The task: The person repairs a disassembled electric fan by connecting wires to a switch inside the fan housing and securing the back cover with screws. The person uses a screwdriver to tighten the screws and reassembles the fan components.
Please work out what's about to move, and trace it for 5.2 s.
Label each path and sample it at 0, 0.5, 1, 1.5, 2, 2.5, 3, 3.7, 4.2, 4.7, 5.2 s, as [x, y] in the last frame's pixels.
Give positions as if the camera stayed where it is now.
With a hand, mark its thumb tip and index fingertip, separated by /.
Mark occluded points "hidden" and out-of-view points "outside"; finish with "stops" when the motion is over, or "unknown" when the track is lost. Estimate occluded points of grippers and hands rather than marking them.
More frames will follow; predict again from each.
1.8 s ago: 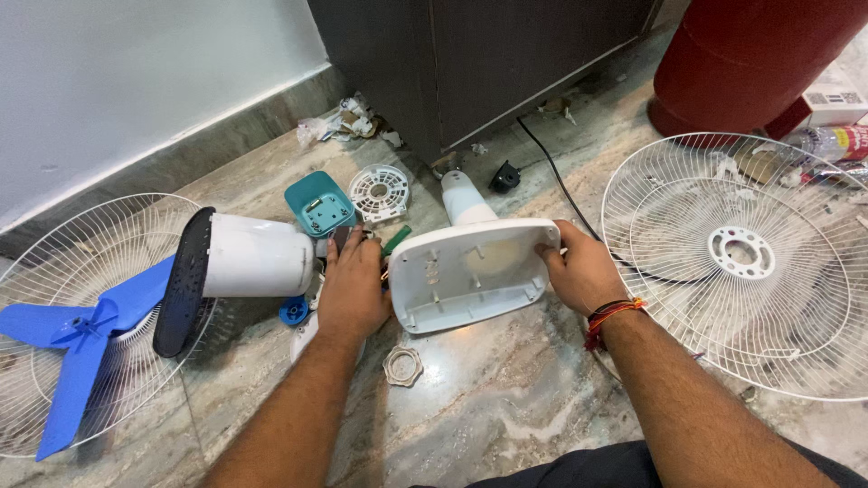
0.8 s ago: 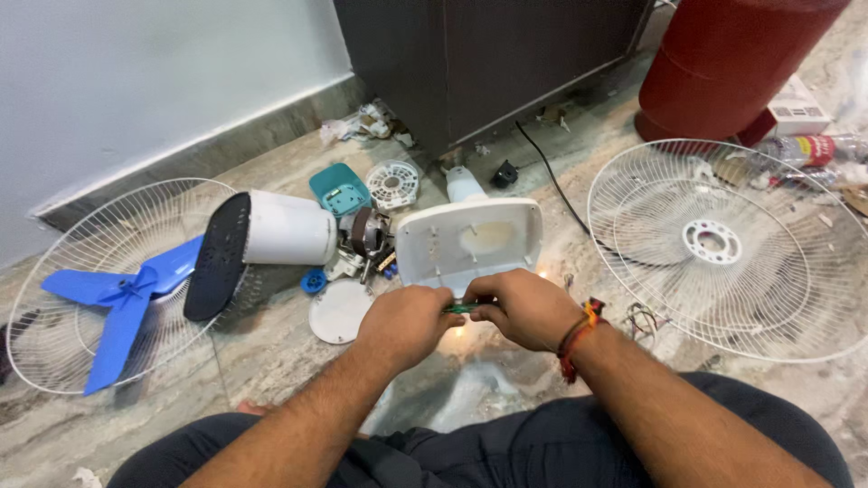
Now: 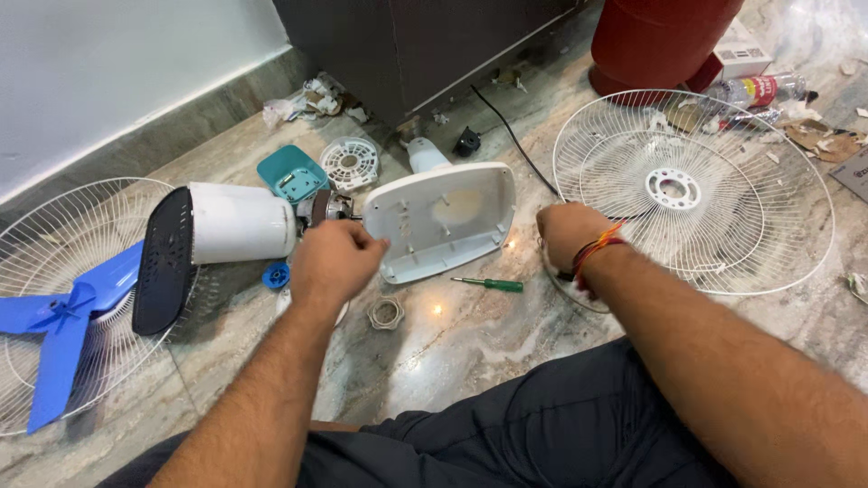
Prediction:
wire harness with black switch: [576, 289] [554, 270] [494, 208] [473, 211] [450, 229] [451, 204] [457, 206] [397, 180] [376, 188] [375, 195] [378, 204]
left hand: [387, 244]/[373, 252] [360, 222]/[347, 241] [482, 283]/[464, 231] [424, 237]/[422, 233] [418, 226]/[419, 205] [436, 238]/[424, 199] [444, 252]/[447, 225] [346, 174]/[367, 186] [346, 167]/[366, 176] [376, 180]/[395, 180] [343, 231]/[375, 214]
right hand: [552, 253]/[545, 237] [535, 250]/[538, 252] [504, 155]/[499, 158] [536, 158]/[521, 165] [449, 231]/[448, 216] [455, 247]/[447, 223] [470, 262]/[465, 244] [479, 225]/[491, 228] [527, 220]/[515, 211] [425, 227]/[423, 218] [487, 204]/[478, 206]

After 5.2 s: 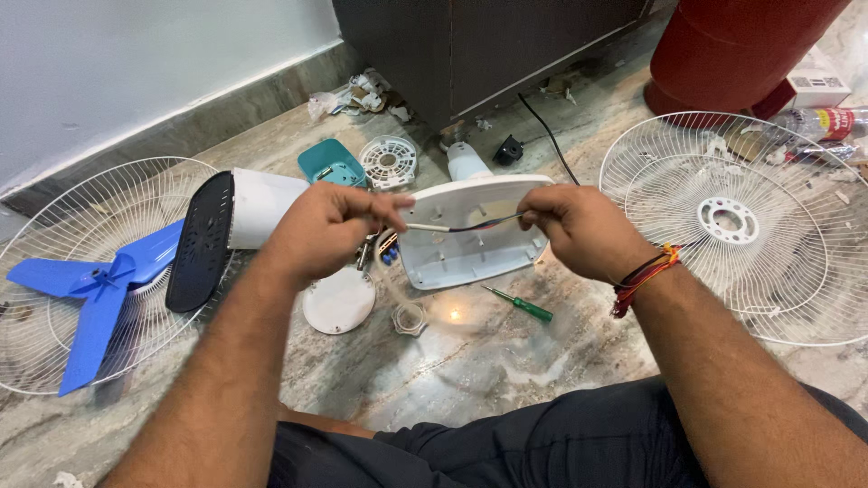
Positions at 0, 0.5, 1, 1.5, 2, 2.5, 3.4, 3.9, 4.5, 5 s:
wire harness with black switch: [454, 229] [482, 200] [458, 234] [485, 232] [472, 227] [470, 226] [469, 226] [456, 217] [487, 210] [487, 214]
left hand: [380, 232]/[414, 217] [456, 202]/[460, 229] [455, 226]/[459, 240] [476, 229]/[481, 253] [464, 219]/[466, 218] [461, 212]/[465, 215] [461, 217]/[468, 224] [447, 206]/[460, 213] [466, 216]/[474, 213] [462, 225]/[460, 223]
right hand: [531, 215]/[520, 217] [514, 197]/[510, 208] [473, 255]/[468, 248] [490, 220]/[480, 229] [479, 207]/[468, 217] [480, 213]/[463, 212] [479, 220]/[496, 209] [463, 218]/[470, 214] [501, 200]/[498, 209] [512, 214]/[511, 219]

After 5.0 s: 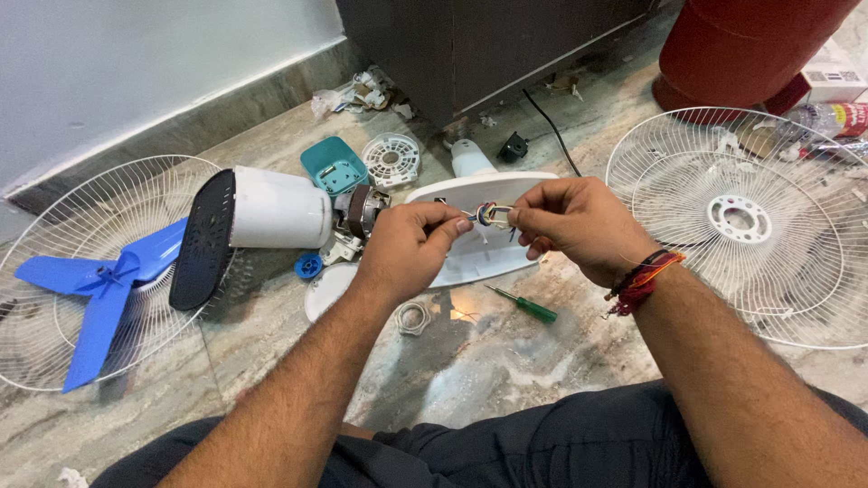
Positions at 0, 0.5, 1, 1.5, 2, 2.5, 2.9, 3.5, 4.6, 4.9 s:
white fan base housing: [481, 230] [481, 230] [481, 230] [481, 230] [481, 230] [495, 209] [512, 194] [491, 180] [499, 214] [501, 235]
wire harness with black switch: [491, 214] [502, 261] [524, 251] [549, 218] [612, 240] [589, 231] [591, 133] [520, 184] [491, 222] [491, 237]
left hand: [465, 226]/[463, 223] [489, 262]/[489, 237] [481, 269]/[481, 205] [461, 239]/[465, 215] [423, 215]/[410, 166] [424, 215]/[418, 195] [440, 257]/[441, 182] [436, 251]/[421, 184] [414, 207]/[432, 200] [426, 211]/[441, 209]
right hand: [516, 215]/[514, 220] [500, 239]/[490, 246] [534, 240]/[527, 240] [569, 201]/[564, 194] [635, 195]/[630, 193] [620, 180]/[618, 182] [627, 123]/[630, 116] [540, 178]/[557, 181] [497, 216]/[509, 187] [509, 201]/[509, 193]

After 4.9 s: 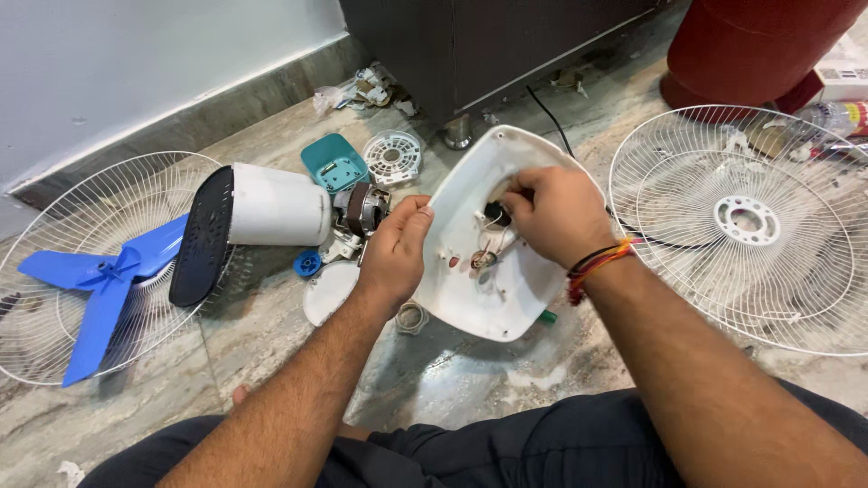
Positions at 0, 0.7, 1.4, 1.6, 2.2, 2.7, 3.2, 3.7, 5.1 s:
white fan base housing: [499, 236] [512, 237] [500, 212] [502, 217] [501, 211] [496, 207] [502, 212] [510, 222] [495, 218]
wire harness with black switch: [491, 237] [496, 247] [515, 207] [498, 227] [486, 219] [534, 202] [521, 209] [538, 211] [494, 211]
left hand: [425, 210]/[441, 208] [444, 216]/[457, 215] [418, 200]/[435, 195] [421, 203]/[441, 201] [418, 203]/[436, 201] [414, 198]/[433, 195] [423, 202]/[441, 199] [440, 210]/[454, 209] [415, 196]/[428, 207]
right hand: [509, 200]/[510, 193] [503, 225]/[512, 211] [508, 194]/[522, 156] [502, 213]/[499, 189] [476, 237]/[483, 204] [512, 219]/[513, 196] [516, 223]/[508, 198] [531, 204]/[543, 178] [481, 225]/[474, 203]

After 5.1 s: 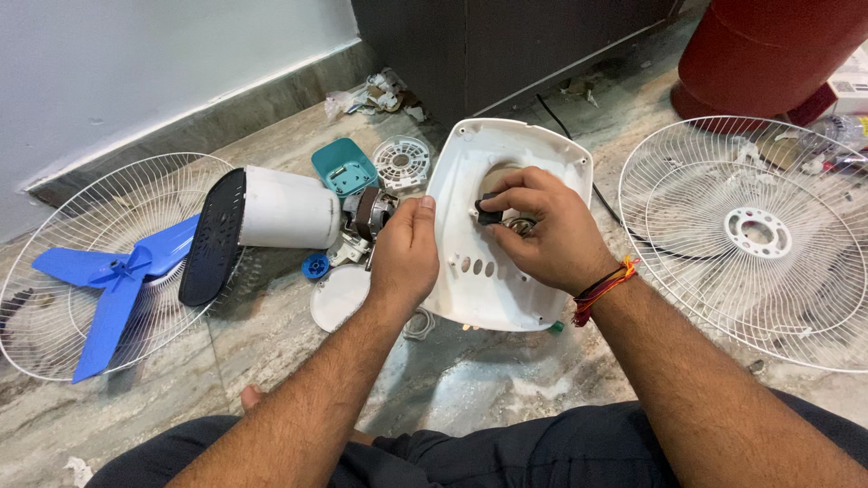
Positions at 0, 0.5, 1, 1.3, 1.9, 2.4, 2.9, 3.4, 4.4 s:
white fan base housing: [505, 225] [505, 232] [503, 228] [504, 235] [506, 231] [525, 221] [559, 211] [554, 212] [563, 209]
wire harness with black switch: [505, 218] [501, 223] [510, 206] [503, 217] [503, 227] [509, 207] [543, 204] [539, 204] [546, 197]
left hand: [426, 201]/[438, 212] [429, 201]/[440, 198] [430, 201]/[441, 199] [435, 202]/[442, 198] [433, 201]/[444, 196] [442, 194]/[459, 194] [473, 190]/[487, 218] [468, 183]/[488, 213] [478, 181]/[501, 209]
right hand: [491, 232]/[485, 209] [485, 240]/[482, 199] [503, 219]/[501, 188] [516, 225]/[489, 205] [496, 234]/[485, 227] [493, 220]/[497, 191] [532, 223]/[518, 186] [527, 221]/[520, 191] [526, 207]/[529, 186]

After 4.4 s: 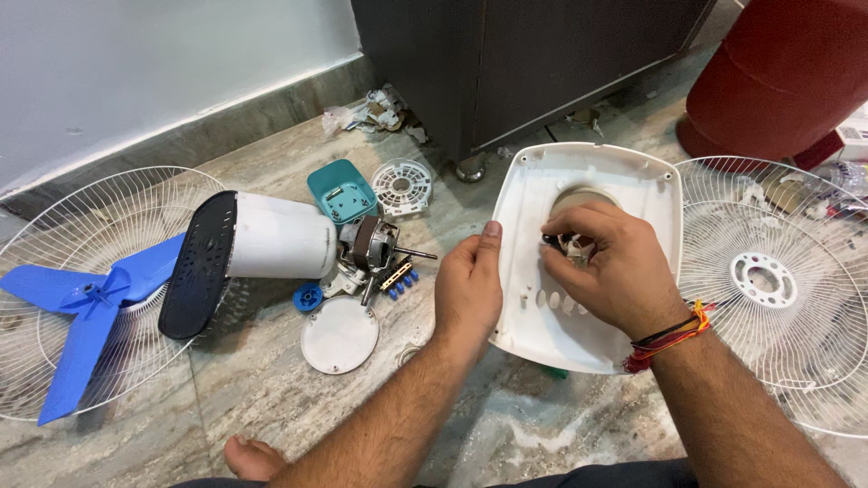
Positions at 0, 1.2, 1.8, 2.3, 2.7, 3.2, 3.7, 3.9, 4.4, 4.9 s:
white fan base housing: [583, 258] [562, 247] [574, 248] [599, 257] [594, 259] [587, 256] [582, 254] [582, 253] [608, 252] [598, 260]
wire harness with black switch: [567, 245] [585, 237] [600, 239] [621, 241] [613, 247] [611, 245] [599, 243] [600, 243] [634, 237] [625, 243]
teal screw container: [342, 191] [340, 174] [379, 168] [458, 299] stops
left hand: [493, 223]/[514, 250] [371, 203]/[354, 198] [379, 210]/[383, 210] [451, 348]/[453, 346] [436, 281]/[437, 274] [432, 286]/[450, 281] [446, 285]/[440, 276] [445, 283]/[440, 274] [466, 234]/[463, 229] [442, 278]/[447, 268]
right hand: [544, 254]/[549, 232] [563, 236]/[571, 224] [577, 234]/[584, 224] [598, 245]/[600, 235] [589, 253]/[591, 240] [587, 248]/[588, 238] [578, 246]/[579, 236] [580, 244]/[579, 226] [612, 237]/[609, 218] [603, 242]/[601, 224]

